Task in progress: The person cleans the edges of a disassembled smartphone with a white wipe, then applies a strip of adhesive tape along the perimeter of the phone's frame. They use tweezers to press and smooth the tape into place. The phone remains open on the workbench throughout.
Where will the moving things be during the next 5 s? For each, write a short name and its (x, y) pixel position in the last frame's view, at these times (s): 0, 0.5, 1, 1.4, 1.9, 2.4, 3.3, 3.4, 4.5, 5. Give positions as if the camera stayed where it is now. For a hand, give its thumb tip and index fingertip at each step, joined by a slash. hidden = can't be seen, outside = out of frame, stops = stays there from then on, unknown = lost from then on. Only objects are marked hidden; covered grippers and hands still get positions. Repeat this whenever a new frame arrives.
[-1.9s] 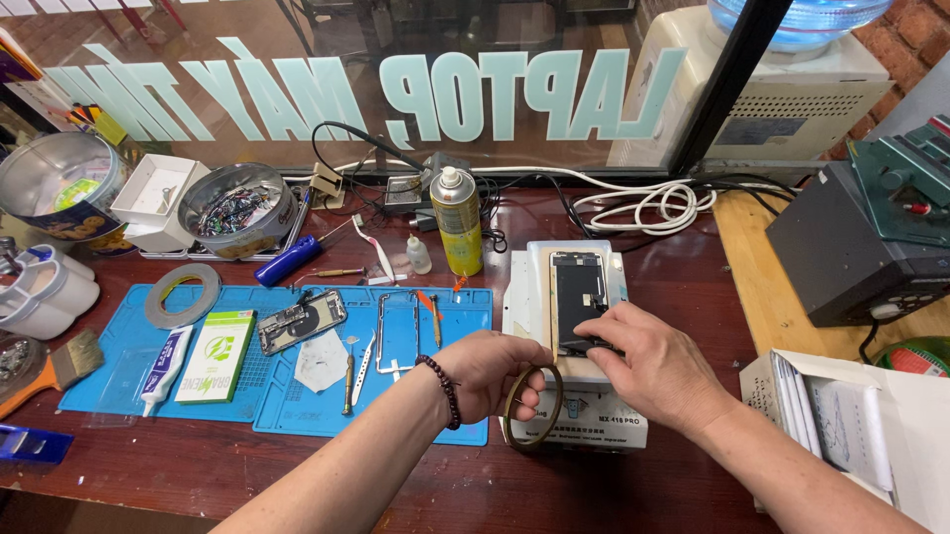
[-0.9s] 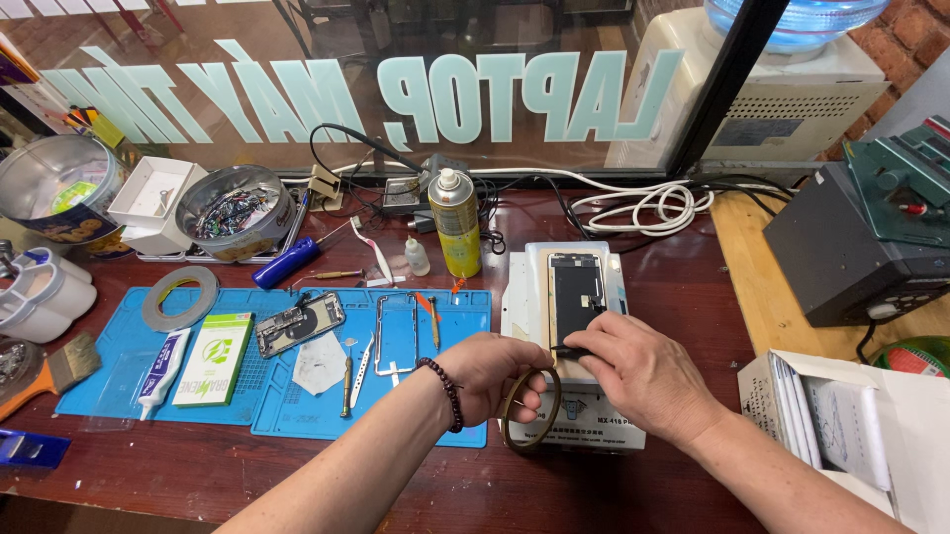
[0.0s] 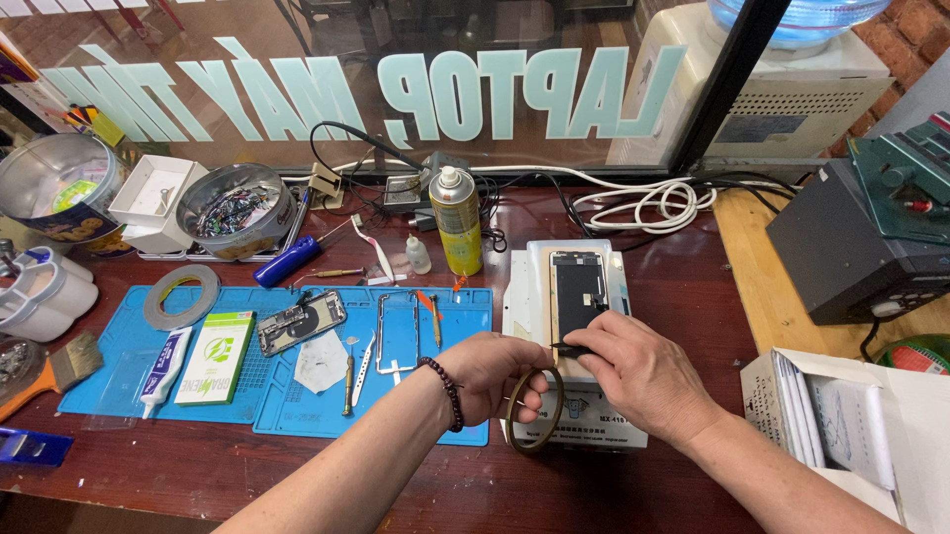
thin amber tape roll: (534, 408) (498, 397) (484, 367) (475, 359) (481, 316) (485, 330) (499, 373) (539, 380) (614, 417) (628, 416)
black tweezer-style snips: (576, 349) (604, 338) (578, 377) (573, 365) (585, 321) (561, 283) (660, 310) (663, 312) (656, 327) (642, 316)
left hand: (547, 356)/(547, 371) (517, 342)/(527, 355) (484, 320)/(497, 318) (477, 311)/(491, 308) (485, 317)/(498, 281) (489, 328)/(514, 299) (519, 330)/(537, 334) (544, 325)/(559, 333) (620, 373)/(628, 367) (619, 362)/(632, 365)
right hand: (584, 359)/(571, 342) (593, 343)/(587, 317) (591, 386)/(555, 356) (597, 377)/(552, 339) (554, 315)/(556, 310) (533, 289)/(527, 296) (636, 326)/(626, 326) (640, 326)/(629, 328) (635, 344)/(627, 345) (623, 332)/(618, 331)

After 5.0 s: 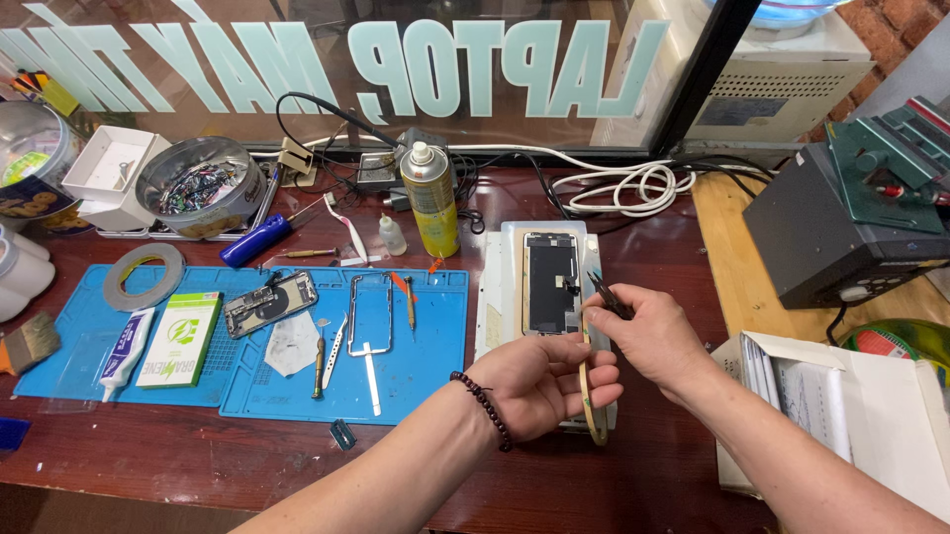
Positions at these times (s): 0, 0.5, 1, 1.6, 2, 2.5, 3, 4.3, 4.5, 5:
black tweezer-style snips: (610, 298) (604, 282) (607, 269) (601, 270) (599, 272) (599, 274) (597, 274) (597, 259) stops
right hand: (591, 315)/(587, 313) (589, 297)/(588, 293) (593, 283)/(593, 288) (587, 280)/(589, 278) (586, 279)/(589, 279) (583, 277)/(588, 270) (582, 280)/(586, 277) stops

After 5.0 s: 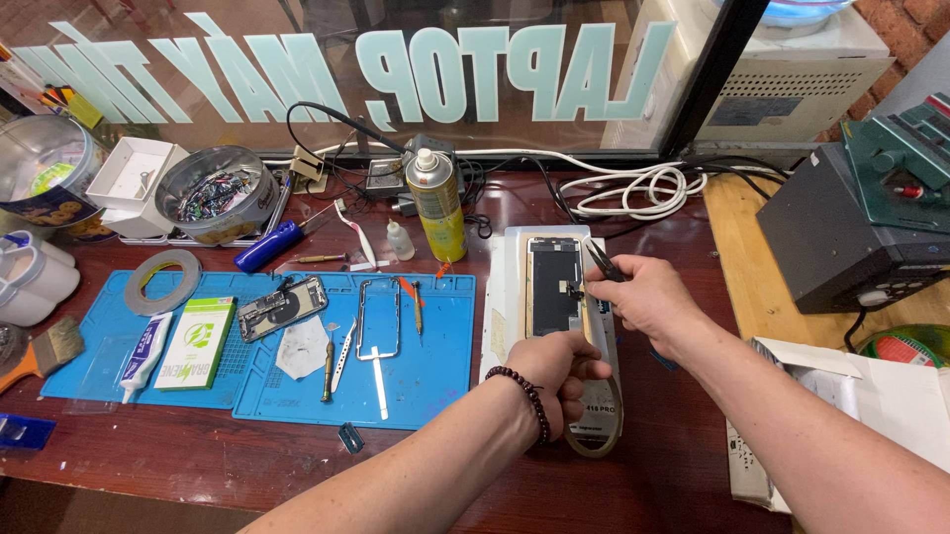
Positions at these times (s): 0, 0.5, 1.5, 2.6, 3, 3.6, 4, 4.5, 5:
thin amber tape roll: (594, 406) (609, 378) (589, 423) (576, 417) (592, 433) (586, 432) stops
black tweezer-style snips: (606, 264) (599, 254) (632, 281) (651, 258) (612, 283) (608, 285) (602, 291) (603, 294) (610, 291)
left hand: (589, 345)/(594, 350) (601, 312)/(600, 321) (608, 359)/(605, 368) (595, 354)/(600, 366) (602, 370)/(606, 377) (593, 368)/(599, 375) stops
right hand: (591, 288)/(587, 283) (580, 277)/(589, 279) (611, 298)/(615, 308) (614, 283)/(611, 267) (599, 310)/(596, 308) (589, 308)/(599, 280) (587, 303)/(597, 275) (586, 307)/(593, 274) (594, 306)/(594, 306)

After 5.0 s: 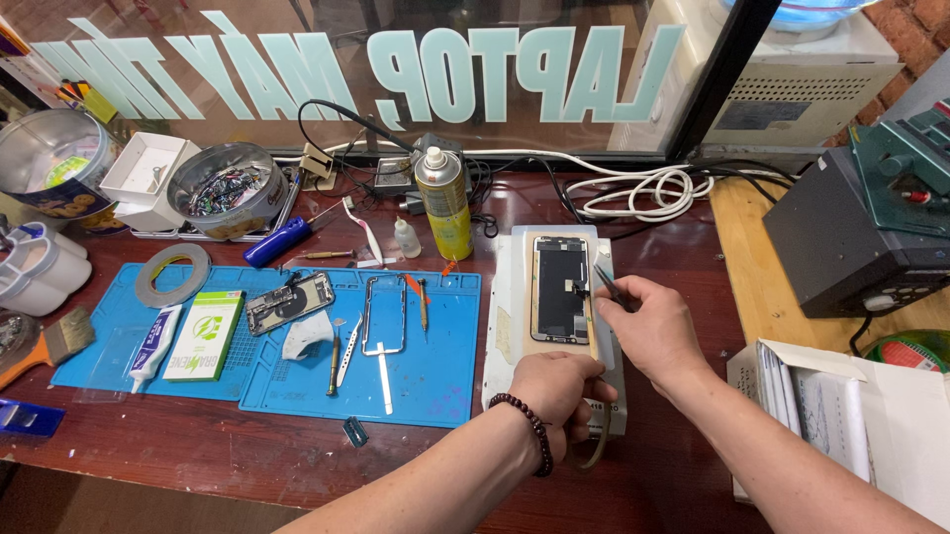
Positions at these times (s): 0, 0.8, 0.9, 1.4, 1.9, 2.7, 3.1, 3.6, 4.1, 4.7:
thin amber tape roll: (588, 424) (593, 405) (591, 397) (586, 392) (589, 390) (578, 406) (580, 407) (578, 414) (579, 420) (579, 423)
black tweezer-style snips: (616, 289) (615, 279) (614, 279) (615, 285) (613, 287) (642, 291) (627, 296) stops
left hand: (596, 361)/(601, 369) (591, 339)/(593, 345) (589, 333)/(591, 337) (584, 329)/(583, 334) (588, 324)/(587, 330) (600, 342)/(599, 353) (599, 346)/(601, 355) (592, 354)/(596, 363) (586, 358)/(597, 363) (585, 364)/(596, 371)
right hand: (600, 303)/(599, 304) (596, 301)/(598, 301) (596, 301)/(598, 300) (597, 311)/(597, 302) (593, 314)/(598, 301) (616, 307)/(614, 312) (608, 311)/(618, 321) (598, 309)/(612, 318) stops

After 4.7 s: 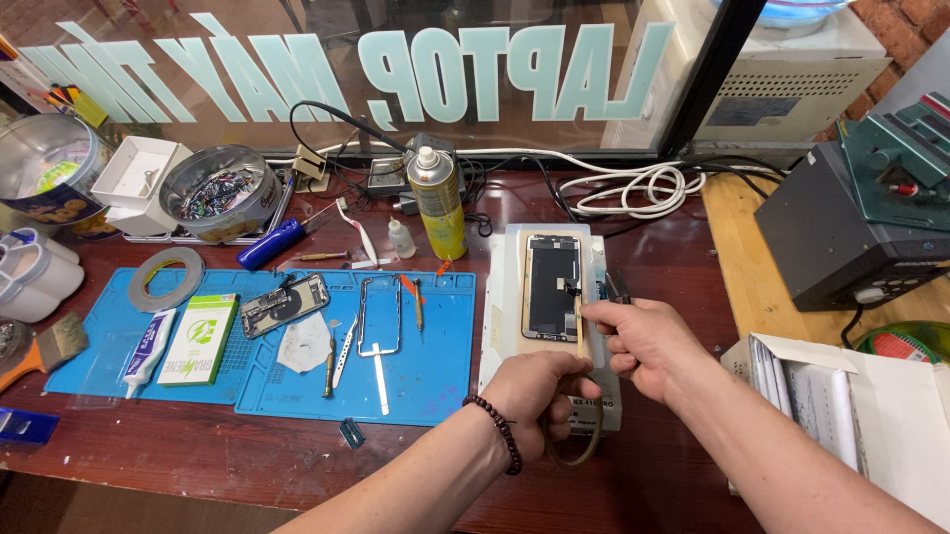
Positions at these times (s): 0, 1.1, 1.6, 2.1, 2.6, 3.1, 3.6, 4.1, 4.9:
thin amber tape roll: (573, 420) (573, 420) (571, 420) (571, 419) (570, 420) (575, 422) (576, 422) (591, 411) (575, 426)
black tweezer-style snips: (613, 291) (610, 288) (605, 282) (600, 277) (602, 273) (611, 282) stops

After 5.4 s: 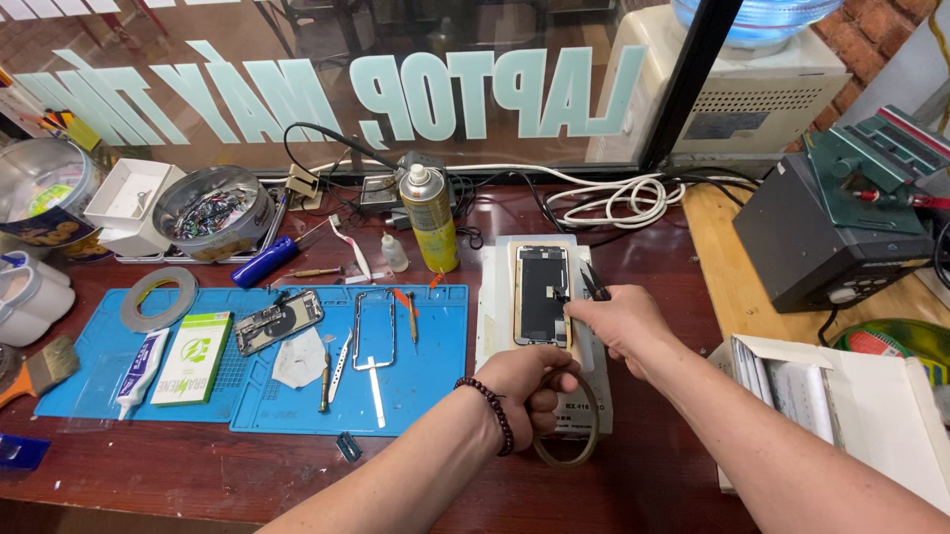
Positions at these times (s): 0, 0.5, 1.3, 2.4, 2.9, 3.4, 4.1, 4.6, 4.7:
thin amber tape roll: (566, 418) (562, 421) (561, 416) (551, 409) (545, 387) (547, 384) (552, 376) stops
black tweezer-style snips: (592, 285) (593, 286) (599, 293) (600, 298) (614, 331) (605, 337) (596, 334) stops
left hand: (565, 358)/(570, 366) (572, 364)/(578, 371) (581, 362)/(585, 375) (569, 354)/(576, 364) (560, 334)/(568, 345) (557, 328)/(568, 337) (562, 322)/(569, 332) stops
right hand: (571, 308)/(579, 324) (567, 313)/(579, 322) (568, 323)/(586, 326) (599, 293)/(595, 311) (603, 343)/(598, 319) (602, 349)/(590, 325) (593, 345)/(588, 328) stops

